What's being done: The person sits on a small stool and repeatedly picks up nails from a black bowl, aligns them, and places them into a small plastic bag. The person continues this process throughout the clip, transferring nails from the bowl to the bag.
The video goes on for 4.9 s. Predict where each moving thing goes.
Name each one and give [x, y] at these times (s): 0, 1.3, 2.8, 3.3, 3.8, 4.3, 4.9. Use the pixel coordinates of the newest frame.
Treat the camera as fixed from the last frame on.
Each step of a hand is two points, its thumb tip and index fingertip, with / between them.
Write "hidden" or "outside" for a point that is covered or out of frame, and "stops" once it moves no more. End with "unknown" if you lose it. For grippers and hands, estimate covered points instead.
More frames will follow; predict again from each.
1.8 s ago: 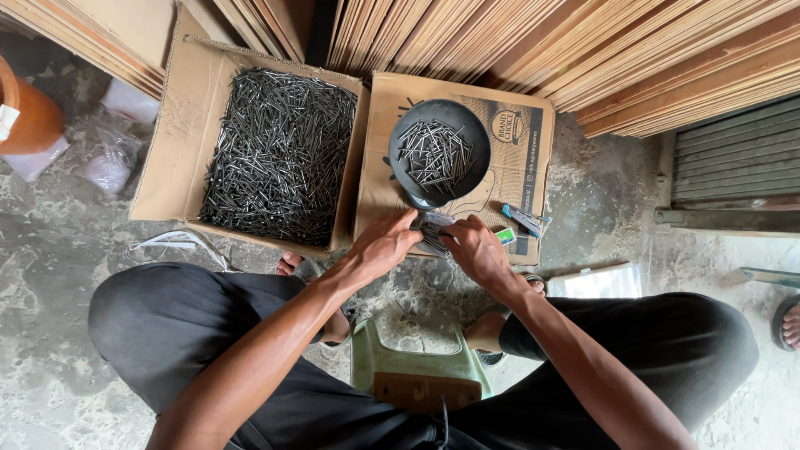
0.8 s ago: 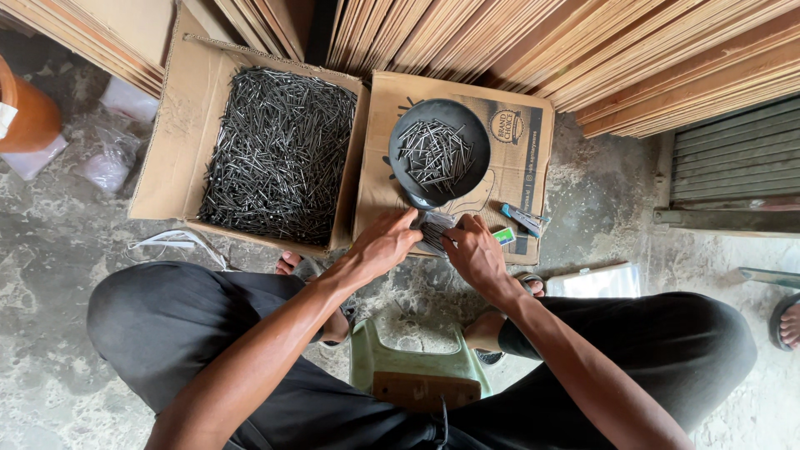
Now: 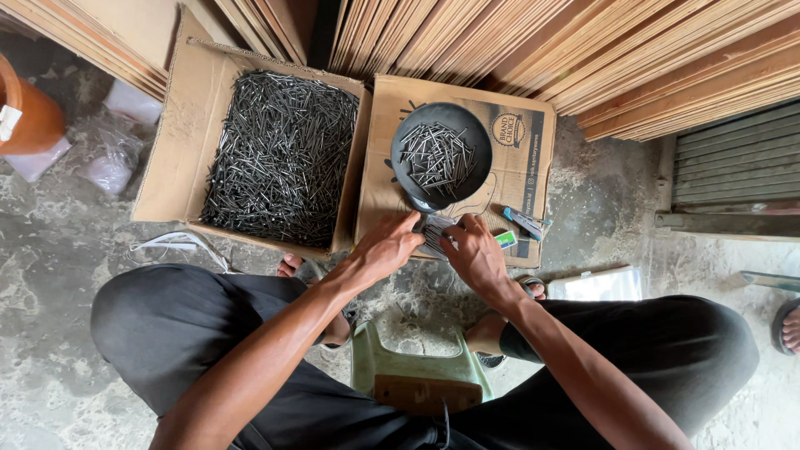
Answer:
right hand: [441, 241]/[445, 237] [432, 180]/[431, 171] [448, 245]/[451, 240] [450, 239]/[448, 240] [442, 236]/[443, 237] [439, 228]/[439, 220] [445, 229]/[445, 236]

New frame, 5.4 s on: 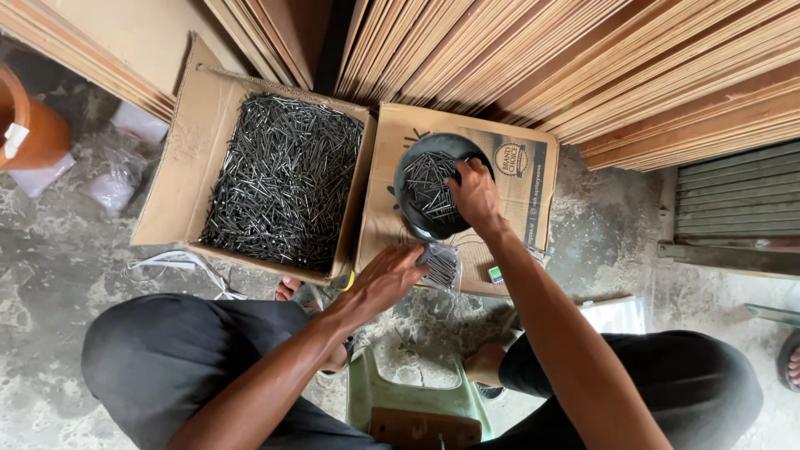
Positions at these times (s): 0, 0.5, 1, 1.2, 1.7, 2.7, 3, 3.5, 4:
small bunch of steel nails: hidden [446, 186] [460, 183] [464, 185] [471, 267] [445, 274] hidden hidden hidden
right hand: [447, 182]/[453, 170] [438, 195]/[447, 189] [445, 187]/[448, 178] [448, 189]/[452, 180] [458, 279]/[461, 275] [441, 281]/[439, 278] [442, 281]/[445, 279] [450, 265]/[455, 266] [430, 208]/[447, 210]

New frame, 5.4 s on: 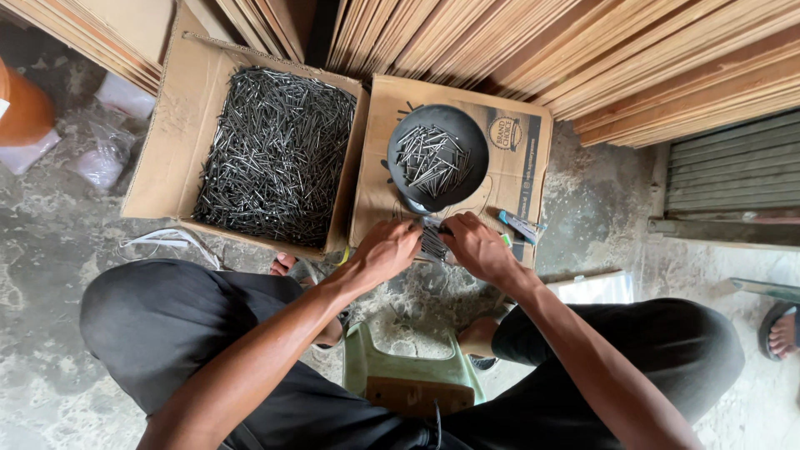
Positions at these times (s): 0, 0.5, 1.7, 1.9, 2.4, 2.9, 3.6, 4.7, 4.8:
right hand: [441, 237]/[445, 229] [438, 238]/[445, 235] [437, 242]/[438, 241] [436, 244]/[439, 239] [452, 237]/[443, 231] [443, 249]/[447, 247] [436, 242]/[442, 241] stops

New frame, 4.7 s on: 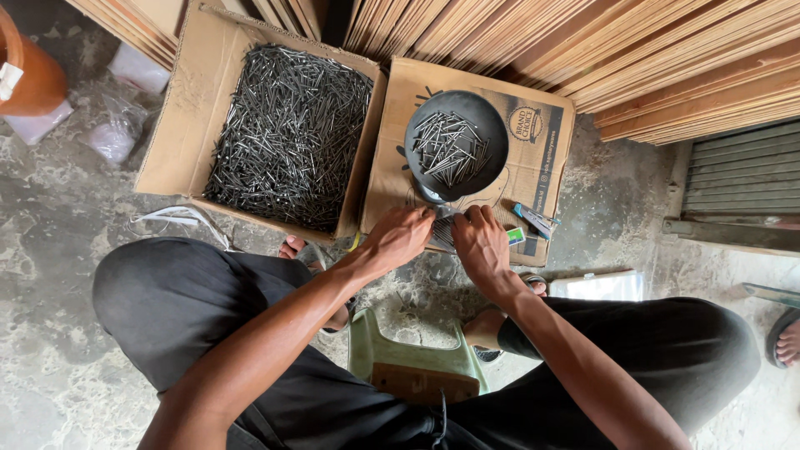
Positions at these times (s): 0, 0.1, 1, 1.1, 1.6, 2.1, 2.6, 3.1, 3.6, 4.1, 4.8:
small bunch of steel nails: hidden hidden hidden hidden hidden hidden hidden [455, 145] [477, 156] [462, 225] [450, 223]
right hand: [454, 226]/[460, 229] [455, 228]/[461, 228] [462, 233]/[468, 234] [464, 235]/[469, 235] [450, 237]/[449, 230] [451, 227]/[454, 226] [442, 169]/[435, 150] [451, 153]/[454, 148] [467, 160]/[468, 153] [452, 235]/[453, 227] [453, 233]/[455, 231]

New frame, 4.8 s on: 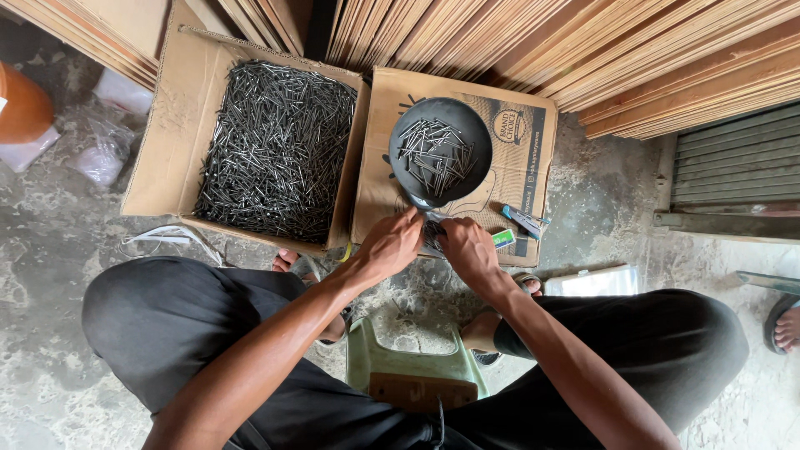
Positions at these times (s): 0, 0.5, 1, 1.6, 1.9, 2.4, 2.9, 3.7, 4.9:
small bunch of steel nails: hidden hidden hidden hidden hidden hidden hidden [437, 152] [444, 239]
right hand: [441, 240]/[443, 238] [434, 240]/[438, 236] [439, 236]/[438, 236] [429, 232]/[433, 228] [427, 177]/[427, 166] [420, 174]/[429, 168] [424, 177]/[428, 168] [423, 157]/[430, 151] [438, 250]/[435, 243]

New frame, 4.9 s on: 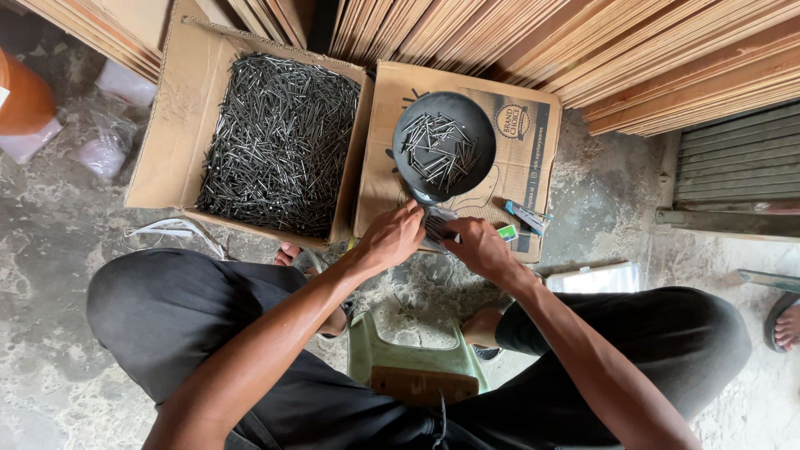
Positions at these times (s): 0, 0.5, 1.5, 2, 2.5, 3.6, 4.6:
left hand: [419, 228]/[416, 225] [419, 228]/[415, 225] [420, 231]/[416, 228] [419, 233]/[415, 229] [425, 230]/[439, 214] [426, 229]/[433, 216] [417, 231]/[421, 239]
right hand: [442, 245]/[439, 238] [450, 250]/[458, 255] [440, 240]/[443, 240] [445, 234]/[448, 232] [453, 218]/[455, 217] [438, 162]/[439, 155] [445, 230]/[446, 232]

